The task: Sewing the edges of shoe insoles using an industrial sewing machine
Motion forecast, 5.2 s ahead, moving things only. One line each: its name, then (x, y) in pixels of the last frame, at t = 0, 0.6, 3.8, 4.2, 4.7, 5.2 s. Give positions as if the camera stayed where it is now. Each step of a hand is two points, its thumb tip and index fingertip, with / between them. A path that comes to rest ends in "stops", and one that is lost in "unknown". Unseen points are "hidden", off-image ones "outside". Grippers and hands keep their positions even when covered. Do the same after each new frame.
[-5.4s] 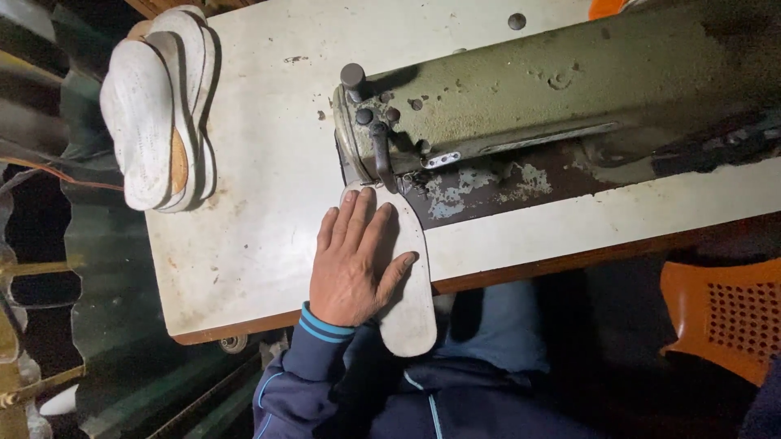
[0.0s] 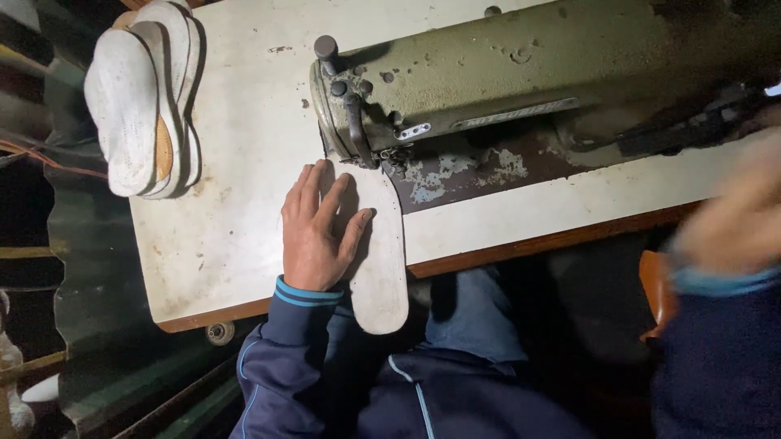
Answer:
single white insole: (372, 241) (372, 240) (366, 229) (371, 221) (358, 207) (357, 195)
left hand: (368, 212)/(348, 179) (377, 240)/(359, 195) (358, 233)/(347, 195) (356, 228)/(344, 196) (359, 235)/(345, 202) (365, 295)/(345, 239)
right hand: (769, 163)/(763, 146) (401, 260)/(392, 216) (747, 140)/(723, 137) (404, 249)/(399, 219) (389, 241)/(386, 207) (396, 236)/(389, 197)

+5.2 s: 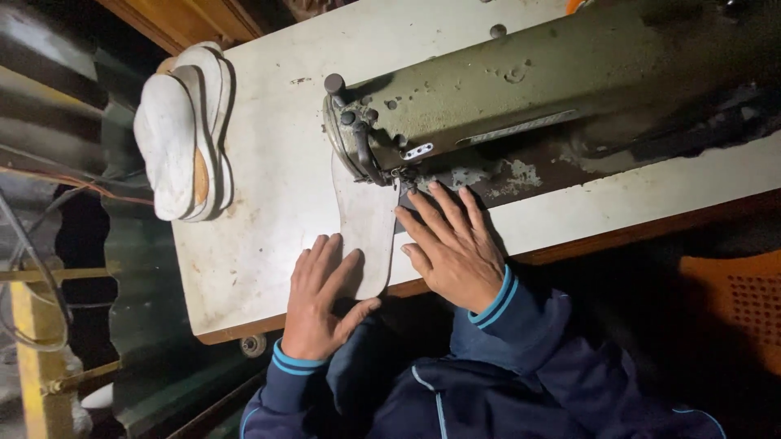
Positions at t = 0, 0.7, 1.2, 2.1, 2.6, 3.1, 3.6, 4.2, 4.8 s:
single white insole: (366, 210) (364, 202) (368, 202) (366, 194) (366, 191) (368, 191) (362, 189) (351, 188) (330, 154)
left hand: (377, 304)/(357, 252) (387, 293)/(365, 253) (399, 282)/(373, 246) (397, 263)/(373, 228) (394, 252)/(369, 213) (392, 244)/(366, 200) (353, 174)/(350, 155) (343, 160)/(340, 130) (329, 162)/(326, 134)

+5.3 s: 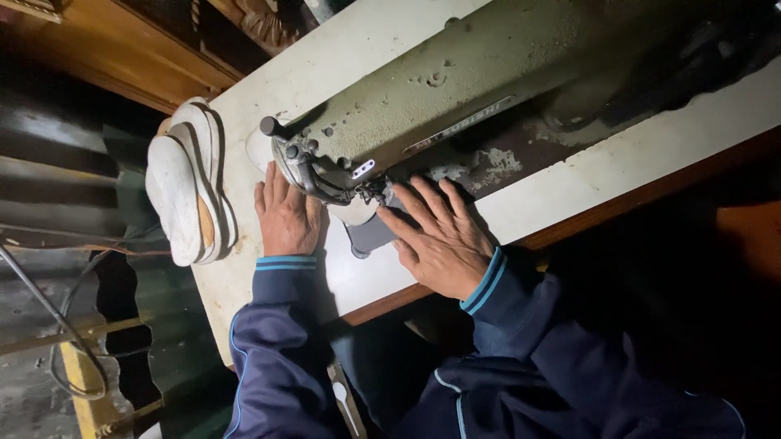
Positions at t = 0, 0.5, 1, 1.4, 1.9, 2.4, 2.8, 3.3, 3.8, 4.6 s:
single white insole: (310, 180) (305, 201) (302, 204) (306, 226) (327, 249) (372, 274) (374, 268) (371, 255) (375, 241) (367, 235)
stack of white insoles: (188, 184) (188, 184) (188, 184) (188, 184) (188, 184) (188, 184) (188, 184) (186, 180) (184, 159) (183, 166)
left hand: (315, 188)/(300, 161) (319, 220)/(297, 195) (323, 255)/(300, 231) (328, 261)/(307, 235) (353, 295)/(330, 278) (406, 321)/(383, 296) (398, 313)/(378, 287) (246, 221)/(189, 210) (228, 210)/(194, 192) (378, 257)/(354, 213)
right hand: (399, 244)/(379, 212) (401, 244)/(379, 213) (400, 245)/(383, 216) (396, 241)/(383, 214) (396, 241)/(384, 211) (398, 237)/(385, 212) (397, 237)/(381, 215) (398, 234)/(382, 214) stops

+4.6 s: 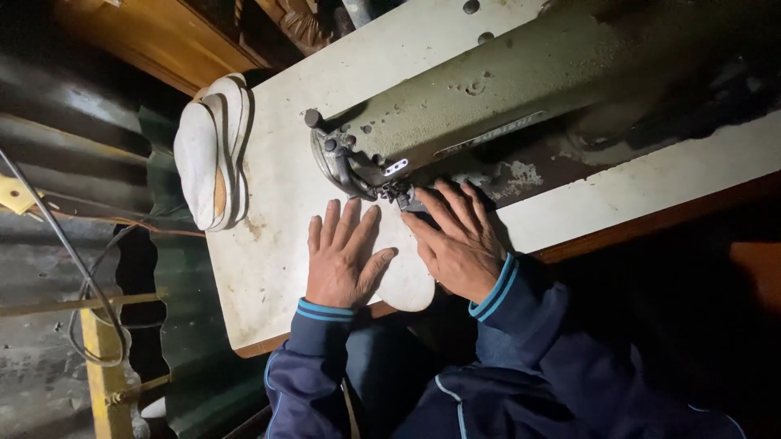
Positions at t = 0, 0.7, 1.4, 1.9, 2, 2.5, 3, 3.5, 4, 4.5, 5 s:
single white insole: (386, 232) (380, 224) (378, 212) (375, 208) (375, 207) (376, 206) (373, 206) (371, 205) (368, 204) (365, 202) (356, 190)
left hand: (394, 254)/(374, 210) (385, 241)/(365, 198) (376, 223)/(364, 185) (371, 211)/(361, 172) (371, 211)/(360, 173) (366, 207)/(355, 171) (365, 198)/(354, 166) (359, 192)/(348, 161) (351, 187)/(344, 161) (345, 181)/(336, 153) (341, 184)/(325, 153)

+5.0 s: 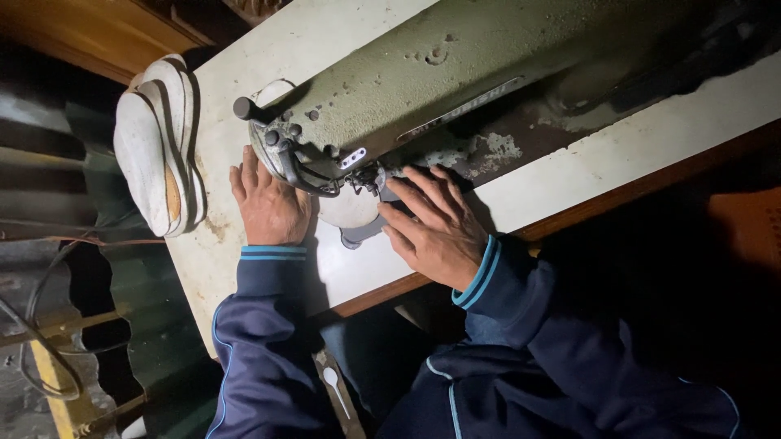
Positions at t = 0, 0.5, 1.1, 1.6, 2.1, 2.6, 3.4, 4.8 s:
single white insole: (320, 183) (306, 174) (300, 184) (302, 201) (311, 225) (330, 241) (351, 251) (372, 244)
left hand: (305, 176)/(282, 142) (300, 177)/(278, 150) (301, 193)/(269, 173) (302, 215)/(271, 199) (316, 268)/(287, 245) (338, 304)/(313, 276) (351, 325)/(348, 311) (386, 322)/(391, 311)
right hand: (387, 225)/(380, 208) (386, 224)/(380, 203) (386, 223)/(383, 197) (386, 225)/(384, 198) (387, 227)/(382, 199) (386, 228)/(379, 200) (385, 225)/(379, 197) (389, 217)/(388, 189)

